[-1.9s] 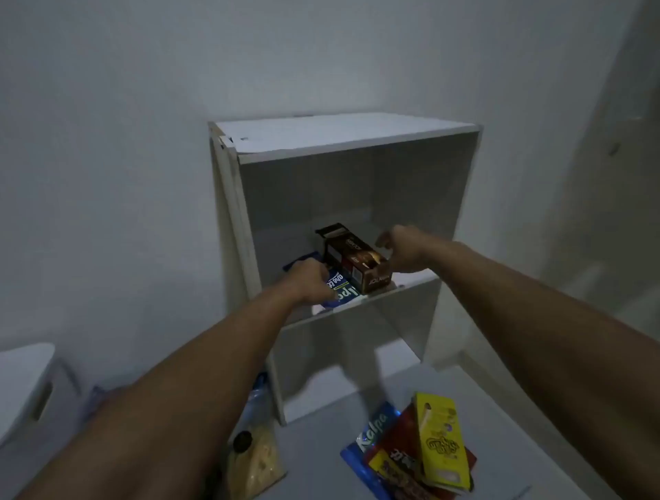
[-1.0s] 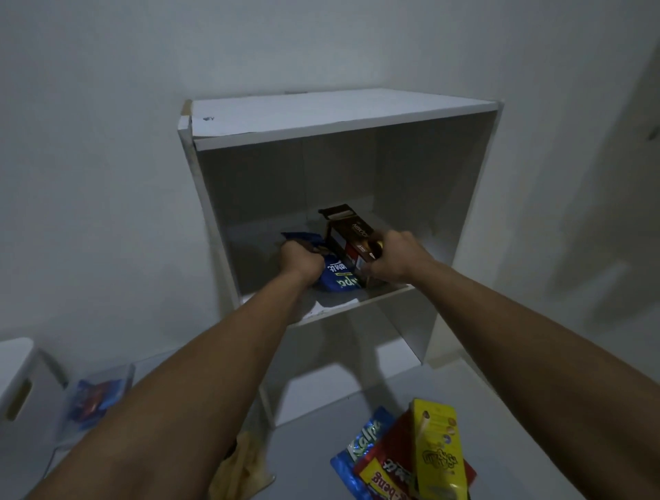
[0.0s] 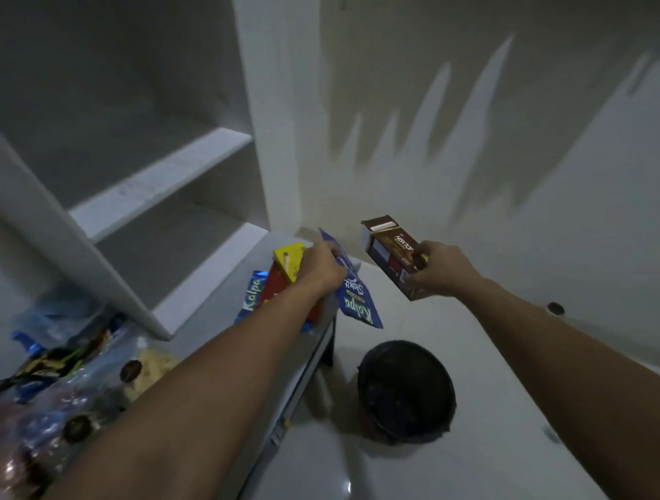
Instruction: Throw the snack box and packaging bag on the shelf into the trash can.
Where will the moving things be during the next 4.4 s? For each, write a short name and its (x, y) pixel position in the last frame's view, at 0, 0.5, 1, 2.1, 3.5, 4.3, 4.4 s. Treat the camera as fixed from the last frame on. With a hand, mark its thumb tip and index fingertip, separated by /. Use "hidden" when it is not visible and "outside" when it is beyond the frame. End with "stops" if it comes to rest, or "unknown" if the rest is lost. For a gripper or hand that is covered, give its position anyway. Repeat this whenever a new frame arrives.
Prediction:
brown snack box: (395, 255) (424, 344) (420, 374) (402, 403) stops
blue Kalpa snack bag: (352, 290) (382, 369) (388, 389) (380, 409) stops
yellow snack box: (291, 259) (291, 259) (291, 259) (291, 259) (298, 277) (428, 292) (437, 307)
red and blue snack bags: (268, 291) (268, 291) (268, 291) (268, 291) (295, 322) (385, 317) (392, 328)
left hand: (339, 270)/(340, 256) (385, 352)/(380, 335) (400, 383)/(395, 370) (356, 296)/(335, 280) (274, 296)/(251, 288) (390, 289)/(383, 276) (400, 301)/(393, 290)
right hand: (401, 280)/(409, 255) (429, 371)/(441, 351) (425, 395)/(438, 378) (377, 285)/(382, 260) (294, 293)/(311, 271) (431, 304)/(451, 287) (442, 320)/(462, 304)

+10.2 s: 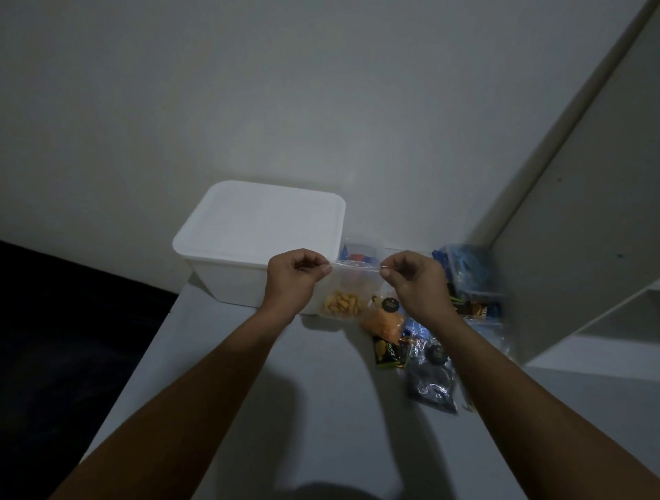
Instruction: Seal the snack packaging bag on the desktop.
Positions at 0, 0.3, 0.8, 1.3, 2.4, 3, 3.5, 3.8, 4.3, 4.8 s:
clear zip bag of golden snacks: (348, 292) (354, 292) (353, 291) (361, 288) (359, 287) (353, 289) (354, 287) (354, 289) (362, 297) (363, 301)
left hand: (329, 269)/(327, 265) (331, 266)/(330, 262) (340, 258)/(340, 257) (351, 260)/(348, 257) (356, 256)/(355, 252) (356, 258)/(354, 256) (346, 261)/(339, 252) (341, 262)/(333, 247) (354, 261)/(357, 274) (353, 277)/(358, 281)
right hand: (382, 270)/(380, 268) (387, 260)/(386, 251) (377, 259)/(384, 236) (376, 257)/(388, 228) (366, 256)/(381, 232) (373, 260)/(382, 234) (383, 260)/(385, 233) (385, 263)/(383, 238) (386, 278)/(390, 246) (381, 283)/(381, 261)

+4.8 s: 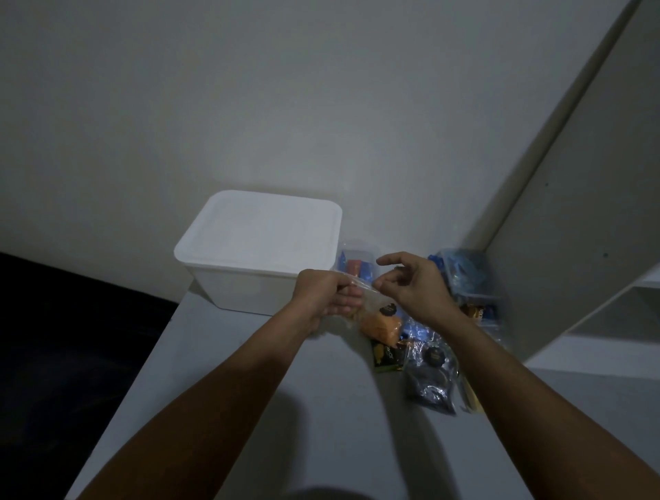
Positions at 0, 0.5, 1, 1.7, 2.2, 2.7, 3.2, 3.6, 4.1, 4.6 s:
clear zip bag of golden snacks: (358, 302) (349, 322) (342, 317) (346, 298) (336, 307) (306, 332) (303, 330) (309, 323) (312, 329) (312, 329)
clear zip bag of orange snacks with black label: (384, 323) (384, 323) (384, 323) (384, 323) (384, 323) (384, 323) (384, 323) (384, 323) (384, 323) (398, 295)
left hand: (349, 280)/(354, 285) (323, 294)/(325, 283) (326, 311)/(325, 289) (343, 334)/(339, 303) (322, 283)/(322, 281) (281, 307)/(278, 304) (277, 312)/(278, 313) (282, 310)/(277, 307) (354, 322)/(346, 326) (387, 313)/(368, 304)
right hand: (376, 285)/(376, 264) (367, 290)/(370, 273) (359, 291)/(356, 286) (366, 264)/(364, 258) (361, 294)/(360, 276) (339, 312)/(334, 314) (337, 311)/(330, 311) (348, 298)/(343, 292) (402, 304)/(402, 303) (409, 294)/(420, 289)

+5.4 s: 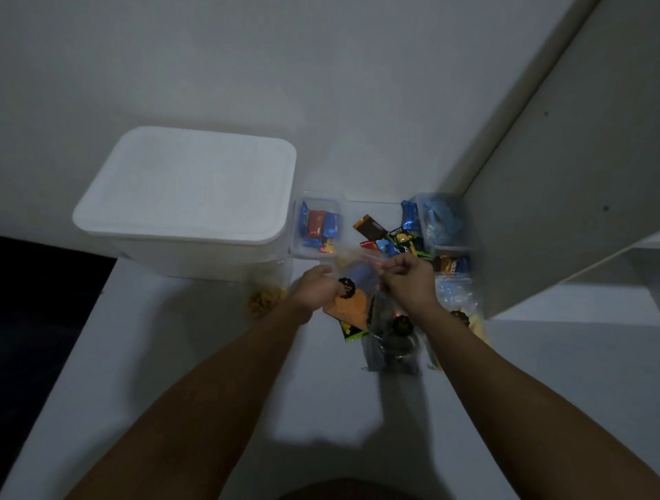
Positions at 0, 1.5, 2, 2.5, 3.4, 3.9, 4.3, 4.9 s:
clear zip bag of orange snacks with black label: (352, 294) (301, 332) (301, 329) (315, 327) (325, 328) (325, 318) (323, 318) (319, 312)
left hand: (342, 290)/(338, 275) (311, 247)/(307, 243) (315, 237)/(315, 236) (328, 241)/(326, 235) (331, 243)/(328, 238) (334, 238)/(330, 232) (330, 239)/(327, 238) (327, 232)/(322, 228)
right hand: (380, 270)/(382, 268) (368, 250)/(367, 252) (353, 248)/(356, 250) (352, 244)/(356, 245) (347, 241)/(349, 246) (347, 236)/(349, 241) (356, 239)/(355, 243) (363, 243)/(366, 244)

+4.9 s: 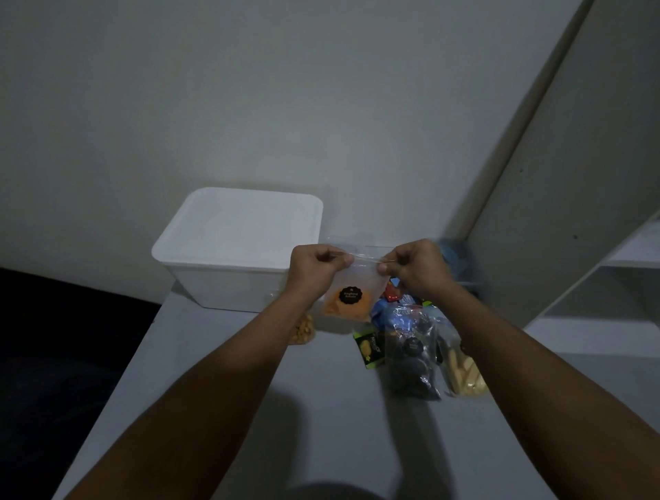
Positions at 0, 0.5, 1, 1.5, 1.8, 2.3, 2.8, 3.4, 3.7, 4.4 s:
clear zip bag of orange snacks with black label: (353, 291) (354, 291) (356, 288) (354, 288) (351, 291) (351, 297) (312, 343) (291, 333) (293, 330) (303, 330)
left hand: (351, 258)/(347, 256) (347, 256)/(341, 258) (351, 254)/(354, 262) (350, 266)/(355, 269) (348, 269)/(355, 271) (337, 272)/(336, 267) (288, 317)/(285, 315) (276, 309)/(274, 307) (277, 306)/(276, 303) (292, 313)/(290, 308)
right hand: (380, 267)/(382, 269) (382, 269)/(386, 273) (375, 270)/(378, 267) (374, 260)/(374, 270) (376, 261)/(374, 269) (373, 269)/(376, 277) (335, 314)/(339, 314) (323, 312)/(322, 314) (324, 306)/(322, 309) (367, 298)/(366, 295)

